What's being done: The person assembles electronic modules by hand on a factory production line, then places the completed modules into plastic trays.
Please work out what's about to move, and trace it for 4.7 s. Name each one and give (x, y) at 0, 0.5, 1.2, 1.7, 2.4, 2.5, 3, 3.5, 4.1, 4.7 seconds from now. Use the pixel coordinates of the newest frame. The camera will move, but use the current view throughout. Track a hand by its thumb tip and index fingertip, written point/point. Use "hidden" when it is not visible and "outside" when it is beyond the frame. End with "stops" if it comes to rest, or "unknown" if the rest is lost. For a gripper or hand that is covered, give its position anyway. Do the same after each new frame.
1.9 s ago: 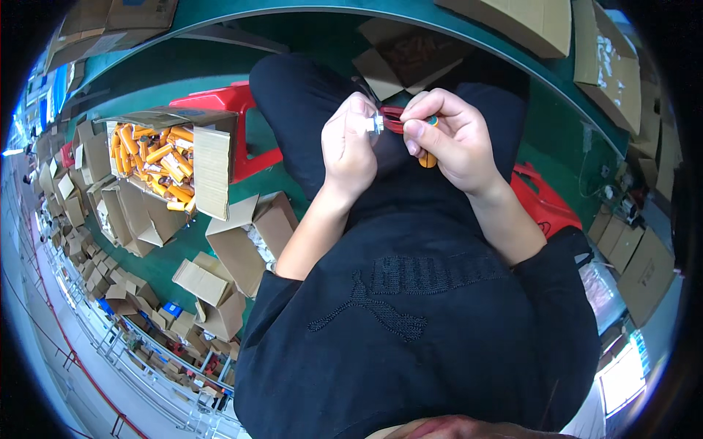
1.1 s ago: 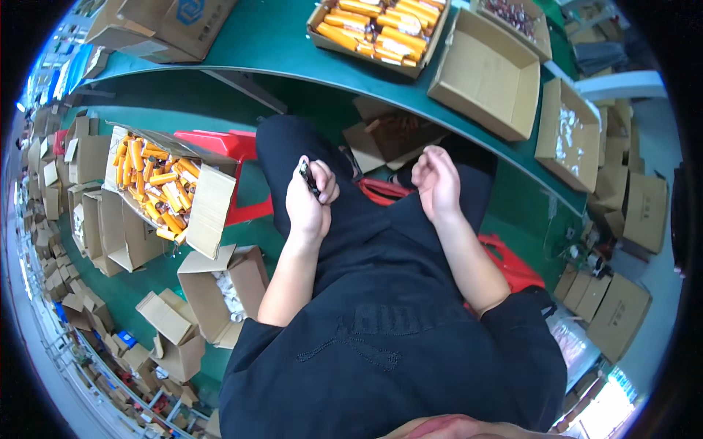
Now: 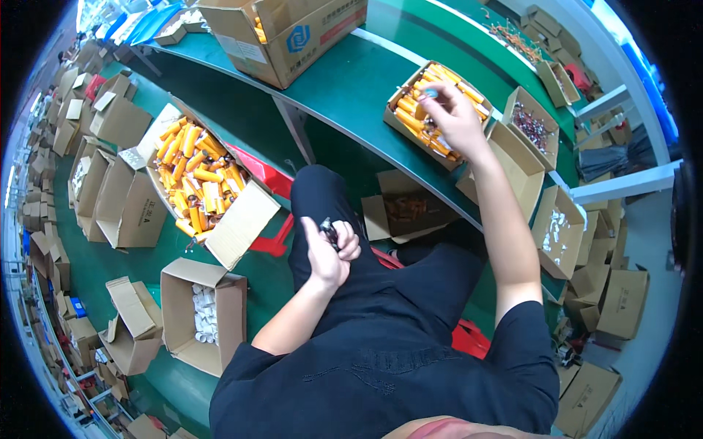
small black circuit board: (330, 234) (365, 234) (375, 247) (378, 257) (380, 258) (381, 257) (383, 254) (379, 250) (326, 207) (365, 229)
orange battery with wire lead: (429, 97) (420, 250) (411, 264) (402, 270) (405, 269) (408, 266) (413, 248) (417, 251) (421, 254) (435, 109)
left hand: (328, 216)/(342, 242) (387, 232)/(387, 235) (361, 234)/(386, 246) (372, 241)/(382, 247) (378, 245)/(382, 248) (380, 245)/(382, 249) (380, 241)/(380, 253) (376, 238)/(382, 254) (324, 196)/(336, 216) (360, 215)/(370, 236)
right hand: (422, 103)/(417, 100) (424, 220)/(418, 226) (414, 237)/(406, 243) (394, 249)/(389, 258) (394, 249)/(388, 256) (395, 249)/(390, 255) (397, 248)/(391, 253) (400, 245)/(397, 243) (422, 236)/(415, 233) (434, 111)/(435, 107)

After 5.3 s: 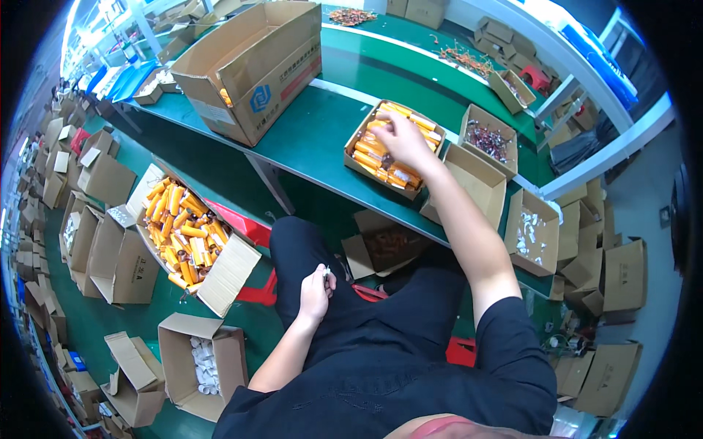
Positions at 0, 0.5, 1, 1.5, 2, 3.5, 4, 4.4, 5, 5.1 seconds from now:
small black circuit board: (327, 279) (334, 269) (340, 268) (339, 274) (361, 282) (369, 287) (367, 289) (369, 285) (375, 287) (376, 287)
orange battery with wire lead: (380, 126) (407, 239) (397, 279) (399, 278) (386, 303) (386, 299) (382, 304) stops
left hand: (317, 266)/(332, 286) (361, 276)/(352, 277) (375, 275)/(376, 266) (372, 277)/(375, 269) (354, 267)/(369, 261) (362, 273)/(375, 267) (361, 273)/(373, 268) (364, 271)/(376, 268) stops
right hand: (381, 131)/(382, 129) (397, 227)/(394, 220) (381, 279)/(377, 278) (387, 269)/(381, 271) (398, 274)/(392, 279) (380, 279)/(376, 284) (380, 282)/(373, 283) (381, 279)/(371, 281) stops

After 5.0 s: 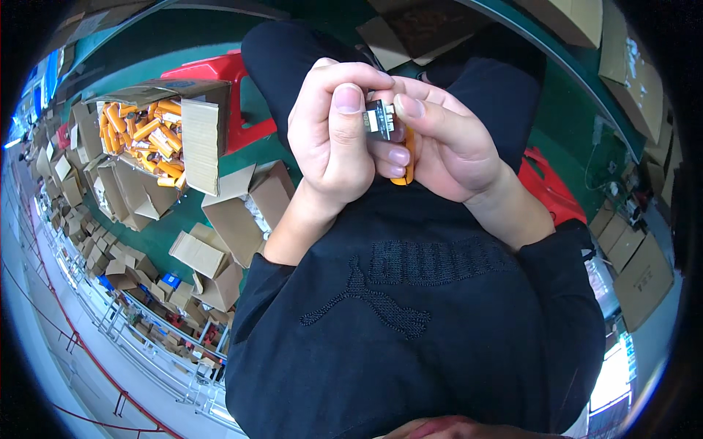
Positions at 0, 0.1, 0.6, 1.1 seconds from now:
orange battery with wire lead: (406, 157) (407, 160) (406, 176) (411, 187)
left hand: (355, 90)/(386, 79) (352, 89)/(386, 80) (356, 105)/(369, 81) (419, 156)/(400, 97)
right hand: (399, 97)/(369, 108) (399, 97)/(370, 107) (406, 109)/(383, 118) (415, 108)/(391, 118)

